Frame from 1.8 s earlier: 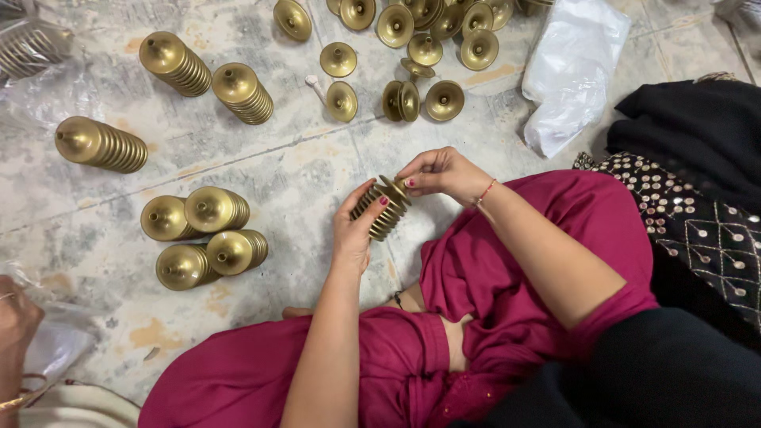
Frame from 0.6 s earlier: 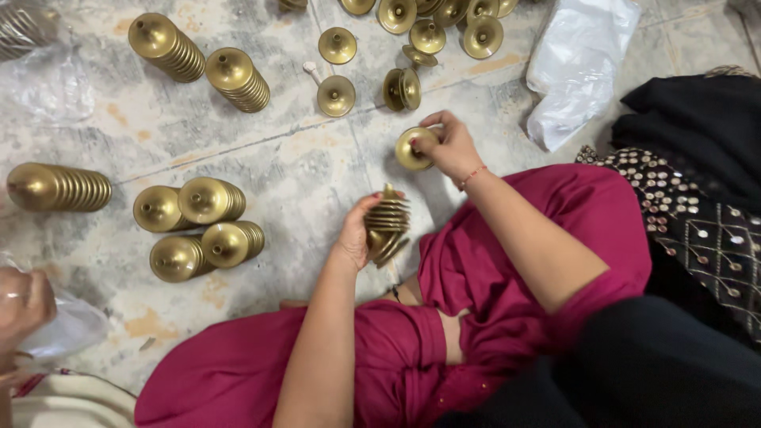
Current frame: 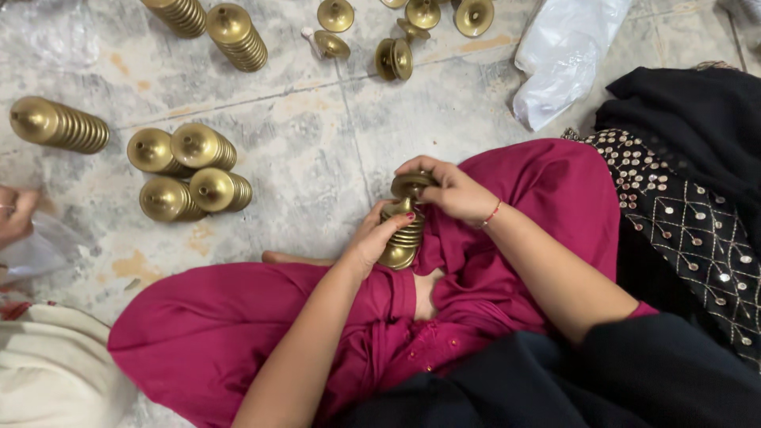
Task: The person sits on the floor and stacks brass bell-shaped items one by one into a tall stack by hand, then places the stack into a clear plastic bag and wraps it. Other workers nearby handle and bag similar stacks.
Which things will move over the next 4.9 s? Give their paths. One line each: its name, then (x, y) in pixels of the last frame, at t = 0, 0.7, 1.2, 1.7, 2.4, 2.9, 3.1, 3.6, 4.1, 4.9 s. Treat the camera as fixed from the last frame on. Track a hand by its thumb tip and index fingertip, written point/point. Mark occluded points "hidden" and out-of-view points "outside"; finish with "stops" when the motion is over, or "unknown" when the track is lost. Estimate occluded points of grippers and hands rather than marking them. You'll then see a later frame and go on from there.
stack of brass bells: (401, 234) (401, 235) (399, 239) (405, 244) (391, 238) (389, 209) (389, 205) (382, 187) (389, 202) (378, 196)
brass bell disc: (414, 184) (406, 205) (402, 206) (410, 186) (323, 182) stops
left hand: (407, 217)/(404, 204) (403, 212)/(406, 201) (394, 214)/(403, 217) (404, 219)/(410, 214) (377, 208)/(392, 210) (375, 230)/(373, 214) (387, 258)/(364, 204) (369, 220)/(359, 183) (347, 239)/(345, 197) (343, 237)/(339, 196)
right hand: (422, 199)/(398, 176) (415, 212)/(390, 192) (405, 207)/(395, 195) (426, 172)/(419, 169) (408, 277)/(380, 202) (396, 240)/(384, 191) (394, 232)/(383, 189) (399, 184)/(375, 171) (419, 182)/(367, 188) (400, 197)/(366, 183)

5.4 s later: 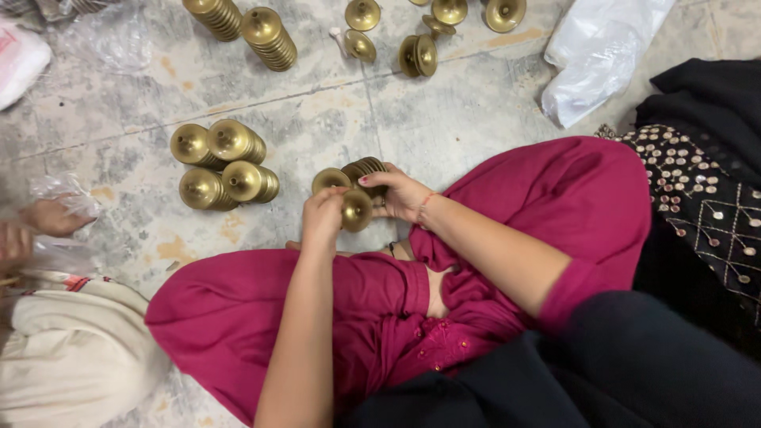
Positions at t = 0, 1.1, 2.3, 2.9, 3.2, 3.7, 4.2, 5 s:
stack of brass bells: (366, 178) (358, 195) (360, 192) (272, 196) (295, 192) (354, 192) (358, 184) (373, 177)
brass bell disc: (329, 183) (329, 183) (329, 183) (329, 183) (371, 171) (369, 169) (377, 169) hidden
left hand: (338, 200)/(349, 193) (313, 182)/(332, 162) (335, 186)/(343, 175) (256, 215)/(256, 177) (295, 194)/(284, 173) (377, 184)/(360, 167) (393, 184)/(367, 170) (347, 165)/(335, 171)
right hand: (363, 180)/(358, 172) (362, 228)/(368, 175) (370, 219)/(368, 182) (352, 205)/(331, 157) (377, 181)/(378, 158) (414, 117)/(383, 134) (409, 136)/(377, 146) (391, 150)/(384, 155)

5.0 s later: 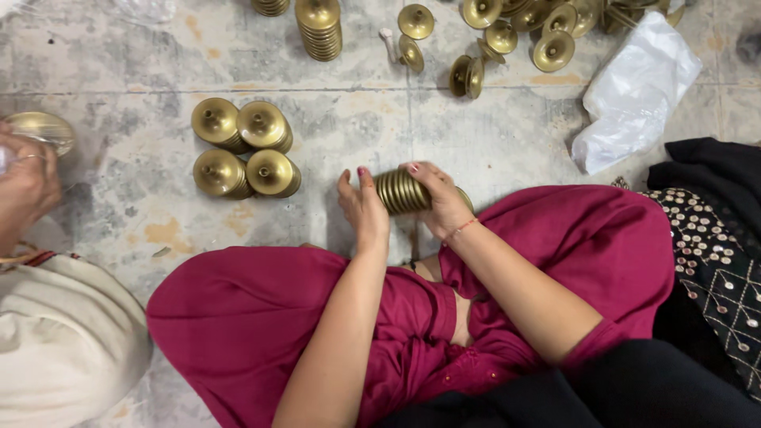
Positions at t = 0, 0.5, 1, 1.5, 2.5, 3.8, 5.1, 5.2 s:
stack of brass bells: (401, 190) (311, 145) (304, 149) stops
stack of brass bells: hidden hidden hidden (401, 199) (422, 189) (405, 207) (406, 199) (408, 199)
brass bell disc: (464, 200) (464, 200) (453, 211) hidden hidden hidden hidden hidden
nested brass bell discs: (466, 76) (466, 76) (466, 76) (466, 76) (461, 188) hidden hidden hidden
left hand: (363, 170)/(344, 172) (355, 188)/(329, 155) (399, 178)/(391, 167) (412, 202)/(398, 175) (411, 192)/(418, 172) (379, 186)/(396, 178) (379, 177)/(391, 171) (381, 177)/(393, 171)
right hand: (414, 164)/(403, 166) (293, 147)/(319, 115) (445, 232)/(440, 197) (423, 157)/(424, 134) (435, 212)/(430, 171) (435, 201)/(427, 195) (422, 207)/(419, 171) (425, 212)/(420, 163)

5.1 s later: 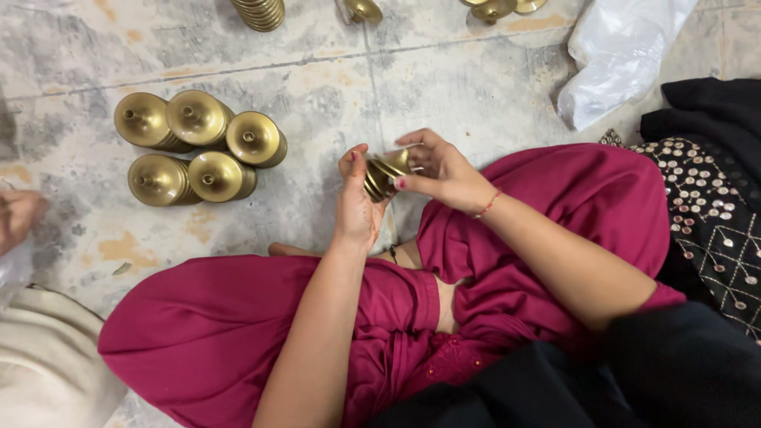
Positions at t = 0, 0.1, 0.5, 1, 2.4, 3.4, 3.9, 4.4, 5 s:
stack of brass bells: (383, 177) (385, 177) (383, 177) (374, 173) (375, 164) (392, 172) (390, 180) (398, 182) (398, 204)
brass bell disc: (363, 10) (363, 10) (363, 10) (363, 10) (447, 140) (399, 162) (424, 160) (413, 175) hidden
left hand: (351, 157)/(365, 147) (353, 156)/(367, 146) (371, 171)/(367, 147) (394, 176)/(366, 149) (372, 157)/(366, 133) (413, 196)/(399, 156) (415, 194)/(395, 147) (419, 193)/(399, 149) (407, 192)/(403, 183)
right hand: (400, 185)/(394, 145) (403, 190)/(394, 136) (399, 201)/(384, 153) (403, 136)/(382, 108) (436, 145)/(437, 134) (424, 184)/(406, 156) (442, 161)/(431, 154) (433, 173)/(424, 169) (437, 96)/(433, 69)

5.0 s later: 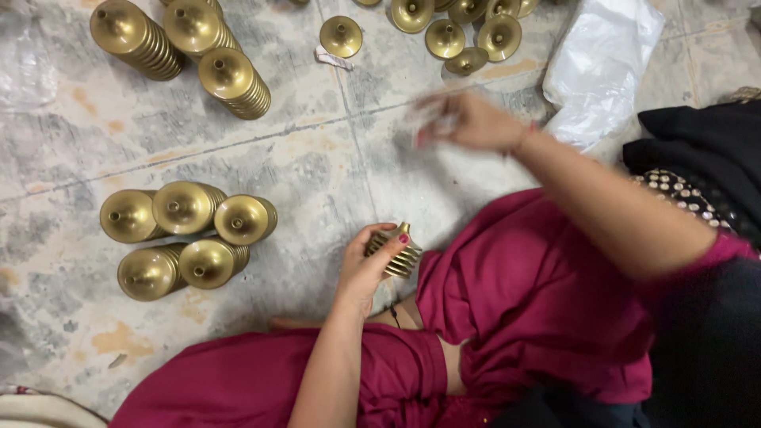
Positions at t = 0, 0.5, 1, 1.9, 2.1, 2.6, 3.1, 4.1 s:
stack of brass bells: (394, 251) (390, 259) (383, 255) (378, 237) (371, 231) (389, 224) (384, 245) (382, 230)
heap of loose brass bells: (470, 18) (470, 18) (461, 30) (459, 158) stops
left hand: (402, 239)/(396, 227) (410, 266)/(396, 248) (397, 257)/(384, 245) (397, 214)/(373, 193) (390, 212)/(364, 191) (410, 224)/(385, 186) (394, 226)/(380, 203) (401, 225)/(370, 195)
right hand: (421, 141)/(414, 114) outside outside (397, 182)/(371, 152) (383, 180)/(371, 167) (424, 189)/(410, 183) (407, 210)/(396, 202) (413, 224)/(387, 188)

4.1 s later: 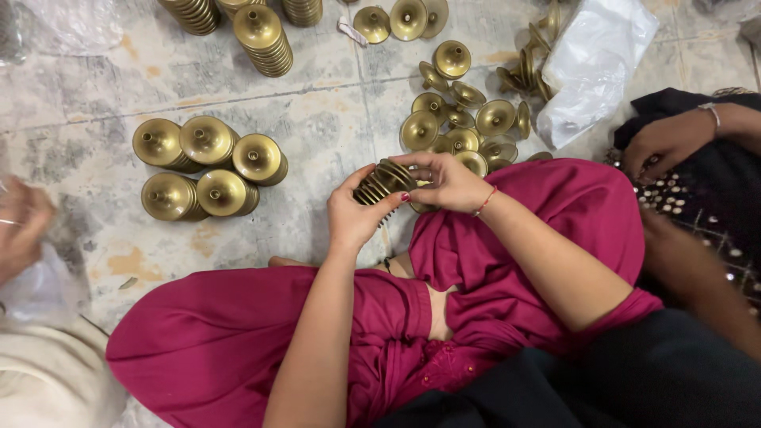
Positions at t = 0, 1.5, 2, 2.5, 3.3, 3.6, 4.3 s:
stack of brass bells: (383, 188) (355, 195) (275, 198) (265, 195) stops
short stack of brass bells: hidden hidden hidden hidden (379, 200) (360, 201) (373, 194)
left hand: (402, 196)/(375, 169) (313, 175)/(324, 174) (394, 192)/(394, 172) (379, 181)/(386, 168) (385, 190)/(387, 158) (360, 186)/(357, 171) (345, 170)/(367, 170)
right hand: (413, 197)/(391, 161) (378, 213)/(343, 195) (302, 215)/(276, 183) (395, 173)/(374, 146) (398, 193)/(390, 198) (438, 133)/(452, 111) (388, 194)/(376, 184)

